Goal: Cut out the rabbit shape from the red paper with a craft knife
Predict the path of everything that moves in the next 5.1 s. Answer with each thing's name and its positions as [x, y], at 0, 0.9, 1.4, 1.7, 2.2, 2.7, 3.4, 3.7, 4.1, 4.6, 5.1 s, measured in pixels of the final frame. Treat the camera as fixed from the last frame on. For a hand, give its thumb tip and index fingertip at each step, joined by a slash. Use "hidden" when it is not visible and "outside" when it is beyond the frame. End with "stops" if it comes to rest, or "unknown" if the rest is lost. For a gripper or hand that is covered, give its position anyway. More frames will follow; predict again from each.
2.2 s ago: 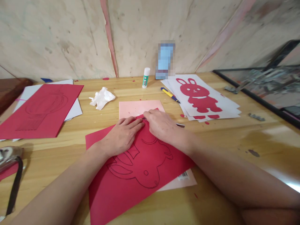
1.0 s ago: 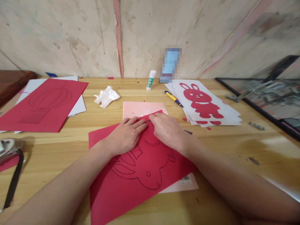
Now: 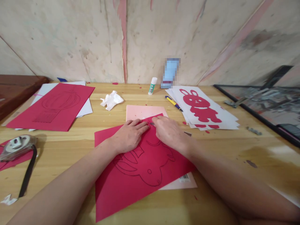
slim metal craft knife: [171, 129] [170, 129] [171, 130] [171, 130] [170, 125] [171, 123] [171, 122] [169, 122] stops

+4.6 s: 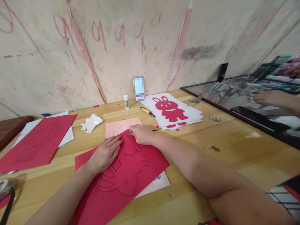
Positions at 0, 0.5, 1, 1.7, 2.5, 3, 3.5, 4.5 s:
red paper with rabbit outline: [120, 173] [121, 171] [122, 172] [122, 171] [122, 170] [119, 163] [122, 164] [122, 165]
slim metal craft knife: [144, 132] [143, 131] [144, 131] [144, 131] [144, 126] stops
left hand: [119, 148]/[124, 141] [119, 148]/[124, 141] [119, 148]/[124, 141] [119, 146]/[119, 135] [110, 141]/[111, 132] [106, 138]/[106, 131] [107, 140]/[108, 134] [106, 142]/[106, 135]
right hand: [134, 135]/[131, 133] [134, 135]/[131, 133] [134, 134]/[132, 133] [133, 134]/[132, 134] [134, 129]/[134, 124] [137, 130]/[136, 127] [139, 127]/[136, 127] [138, 127]/[137, 126]

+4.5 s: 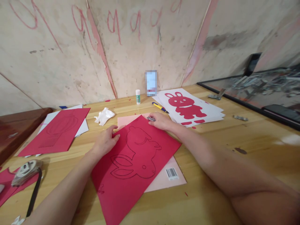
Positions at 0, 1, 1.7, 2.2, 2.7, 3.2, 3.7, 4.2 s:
slim metal craft knife: [157, 121] [156, 120] [153, 126] [148, 127] [148, 128] stops
left hand: [118, 134]/[117, 128] [117, 138]/[118, 135] [134, 143]/[136, 139] [134, 144]/[136, 136] [135, 144]/[136, 137] [134, 144]/[135, 136] stops
right hand: [149, 122]/[149, 121] [148, 123]/[145, 120] [141, 125]/[139, 126] [136, 128]/[135, 129] [136, 128]/[135, 129] [135, 129]/[135, 130] stops

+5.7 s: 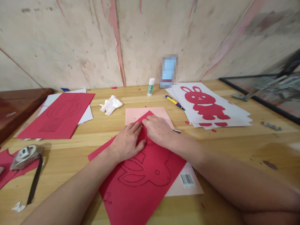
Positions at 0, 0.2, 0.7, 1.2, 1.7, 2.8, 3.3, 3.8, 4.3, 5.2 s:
slim metal craft knife: [161, 128] [163, 128] [165, 127] [164, 126] [163, 127] [162, 127] [162, 127] [164, 122] stops

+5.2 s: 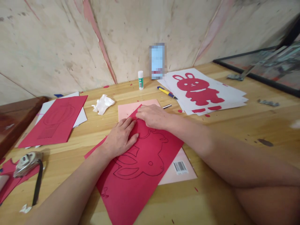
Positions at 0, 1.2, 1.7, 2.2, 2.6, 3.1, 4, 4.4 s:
slim metal craft knife: [154, 112] [157, 114] [160, 117] [159, 116] [159, 118] [161, 120] [163, 121] [165, 122]
right hand: [143, 117]/[139, 120] [145, 118]/[142, 120] [147, 119]/[144, 121] [145, 120]/[143, 120] [146, 120]/[144, 120] [147, 120]/[145, 121] [150, 121]/[147, 122] [149, 121]/[148, 123]

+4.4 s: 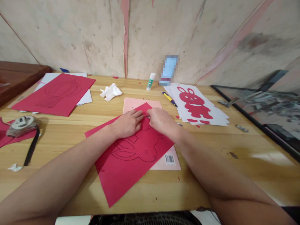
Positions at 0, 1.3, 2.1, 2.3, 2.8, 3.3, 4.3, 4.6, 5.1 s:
slim metal craft knife: [165, 121] [167, 123] [167, 121] [167, 120] [166, 120] [167, 121] [159, 107] stops
right hand: [152, 117]/[149, 119] [154, 119]/[151, 120] [154, 119]/[150, 119] [154, 120]/[151, 119] [153, 119]/[150, 118] [154, 120]/[151, 119] [148, 110]/[150, 108] [150, 108]/[149, 109] [150, 108]/[149, 107]

